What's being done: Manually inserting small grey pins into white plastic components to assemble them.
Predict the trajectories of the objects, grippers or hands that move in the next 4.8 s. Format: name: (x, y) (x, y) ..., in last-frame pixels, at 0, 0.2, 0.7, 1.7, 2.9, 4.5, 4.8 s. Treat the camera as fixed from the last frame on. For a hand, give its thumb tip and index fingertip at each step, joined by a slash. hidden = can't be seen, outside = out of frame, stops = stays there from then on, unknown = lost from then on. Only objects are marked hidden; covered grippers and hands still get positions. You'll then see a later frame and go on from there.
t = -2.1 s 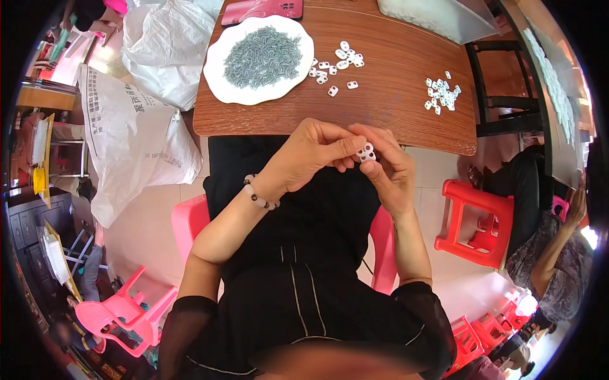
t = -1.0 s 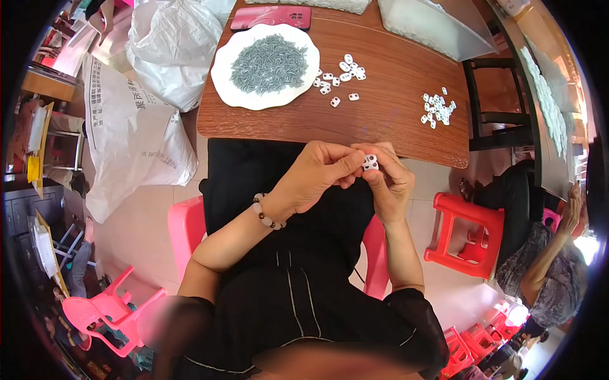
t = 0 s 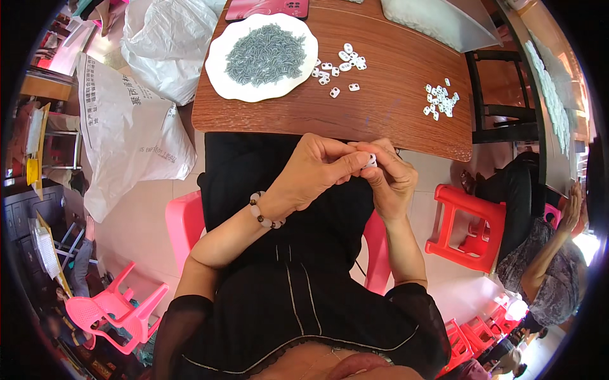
white plastic buckle assembly: (370, 161) (370, 161) (372, 166) (373, 151) (436, 61) hidden hidden
small white two-hole plastic piece: (354, 87) (354, 87) (354, 87) (354, 87) (354, 87) (354, 90) (356, 107)
left hand: (365, 156)/(369, 161) (364, 156)/(368, 161) (368, 162)/(368, 172) (367, 146)/(371, 161) (333, 110)/(328, 120) (339, 117)/(332, 122) (339, 117)/(333, 122)
right hand: (357, 171)/(359, 145) (357, 174)/(357, 145) (360, 178)/(355, 148) (374, 166)/(362, 131) (434, 58)/(428, 50) (362, 93)/(363, 87) (369, 95)/(373, 93)

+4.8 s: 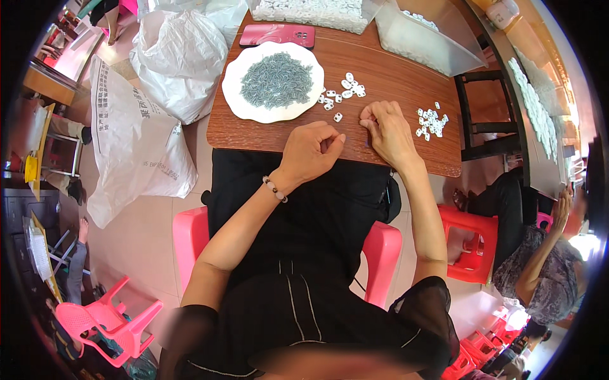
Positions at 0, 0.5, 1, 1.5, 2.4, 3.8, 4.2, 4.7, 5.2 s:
small white two-hole plastic piece: (357, 130) (361, 162) (354, 155) (345, 162) (346, 148) (330, 171) (330, 168) (336, 162) (335, 162)
left hand: (341, 139)/(336, 144) (355, 154)/(356, 165) (347, 152)/(351, 156) (343, 156)/(345, 165) (333, 158)/(328, 164) (281, 89)/(279, 91) (281, 79)/(280, 81) (303, 94)/(300, 90) (290, 91)/(287, 91)
right hand: (367, 120)/(370, 118) (359, 161)/(365, 157) (352, 162)/(359, 158) (352, 163)/(347, 154) (346, 149)/(349, 153) (339, 165)/(337, 173) (334, 167)/(337, 171) (339, 160)/(340, 164) (340, 162)/(340, 166)

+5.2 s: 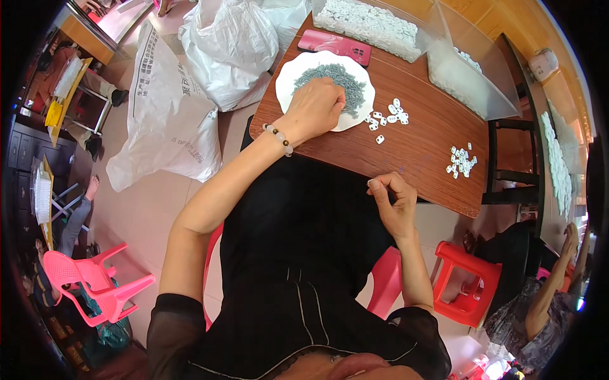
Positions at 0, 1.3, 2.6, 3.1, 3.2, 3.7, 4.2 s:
small white two-hole plastic piece: (370, 181) (374, 180) (378, 179) (377, 184) (381, 185) (387, 187) (383, 192)
left hand: (341, 104)/(337, 103) (327, 110)/(325, 111) (373, 178)/(369, 182) (375, 181)/(375, 182) (375, 182)/(375, 182) (374, 187)/(373, 189) (373, 190)/(367, 190)
right hand: (374, 182)/(373, 186) (377, 181)/(377, 184) (377, 186)/(383, 183) (381, 188)/(384, 181) (385, 189)/(384, 182) (392, 189)/(386, 192) (386, 194)/(385, 198)

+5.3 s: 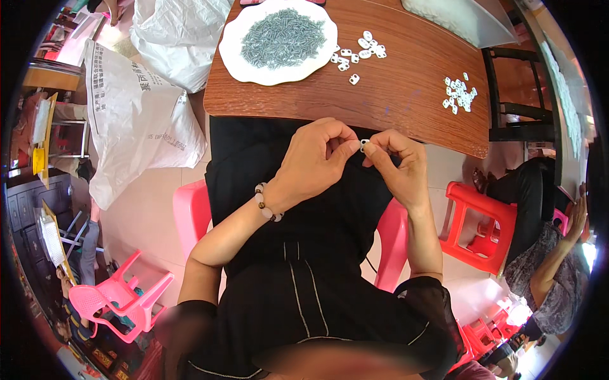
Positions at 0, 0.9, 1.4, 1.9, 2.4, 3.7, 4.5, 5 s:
small white two-hole plastic piece: (364, 145) (366, 141) (365, 145) (372, 137) (383, 133) (392, 134) (388, 136) (385, 137)
oval white plastic shell: (367, 35) (367, 35) (367, 35) (367, 35) (367, 35) (375, 81) (369, 128) (372, 130)
small grey pin: (361, 144) (361, 141) (361, 145) (364, 136) (375, 131) (384, 132) (380, 134) (378, 136)
left hand: (355, 146)/(349, 146) (354, 140)/(355, 142) (356, 144)/(356, 145) (348, 127)/(354, 131) (358, 74)/(360, 68) (373, 81)/(378, 73) (364, 124)/(372, 117) (368, 128)/(373, 120)
right hand: (370, 146)/(370, 151) (371, 143)/(369, 148) (368, 147)/(366, 151) (376, 140)/(373, 144) (385, 136)/(383, 141) (394, 136)/(391, 141) (389, 139)/(389, 141) (388, 140)/(387, 143)

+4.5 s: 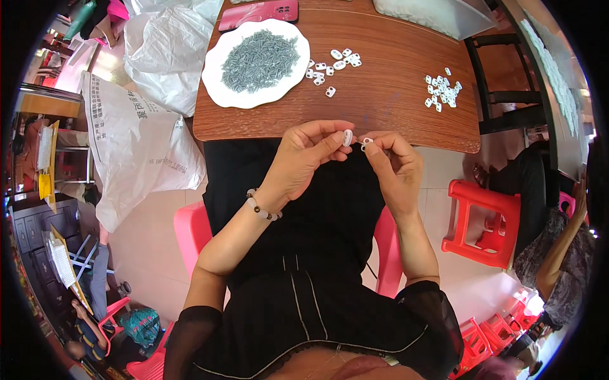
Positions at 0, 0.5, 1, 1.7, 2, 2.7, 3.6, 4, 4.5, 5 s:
small white two-hole plastic piece: (367, 143) (365, 145) (364, 145) (357, 152) (358, 159) (360, 164) (362, 175) (362, 176) (361, 175) (361, 164)
oval white plastic shell: (347, 138) (351, 140) (351, 141) (351, 151) (353, 156) (357, 162) (360, 172) (361, 175) (360, 174) (360, 164)
left hand: (341, 135)/(350, 127) (344, 138)/(352, 130) (347, 139)/(353, 133) (345, 148)/(352, 141) (344, 150)/(353, 146) (346, 158)/(354, 162) (352, 170)/(359, 172) (352, 175)/(360, 175) (347, 174)/(356, 180) (346, 166)/(355, 176)
right hand: (369, 146)/(369, 149) (367, 147)/(368, 151) (366, 148)/(369, 151) (354, 158)/(360, 154) (351, 166)/(359, 139) (347, 180)/(354, 150) (353, 188)/(344, 157) (355, 190)/(345, 162) (351, 183)/(343, 162) (354, 167)/(346, 155)

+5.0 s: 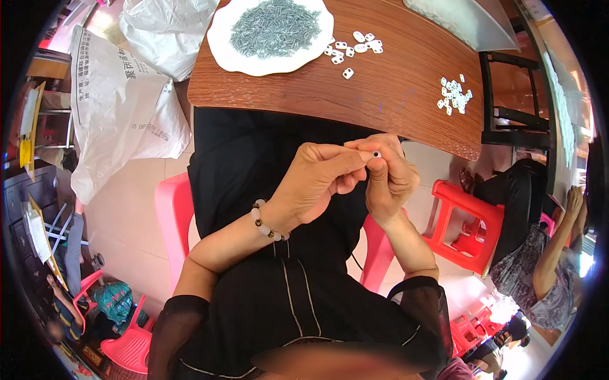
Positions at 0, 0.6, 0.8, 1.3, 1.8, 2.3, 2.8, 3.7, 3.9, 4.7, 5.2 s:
small white two-hole plastic piece: (377, 155) (369, 138) (369, 136) (367, 139) (361, 132) (361, 141) (361, 142) (359, 136) (368, 129) (387, 128) (408, 81)
oval white plastic shell: (375, 155) (368, 136) (368, 134) (366, 138) (360, 130) (359, 140) (359, 141) (359, 135) (368, 127) (387, 127) (408, 79)
left hand: (361, 155)/(369, 167) (358, 132)/(367, 140) (356, 131)/(366, 142) (355, 138)/(365, 144) (348, 130)/(357, 138) (350, 137)/(359, 142) (350, 137)/(359, 142) (342, 136)/(352, 152) (339, 140)/(351, 151) (331, 146)/(342, 154) (333, 151)/(344, 159)
right hand: (371, 158)/(361, 143) (382, 145)/(359, 112) (373, 143)/(359, 112) (364, 146)/(354, 122) (362, 144)/(357, 111) (364, 155)/(357, 119) (357, 150)/(352, 128) (362, 141)/(353, 126) (369, 135)/(362, 118) (385, 136)/(384, 111) (411, 85)/(407, 68)

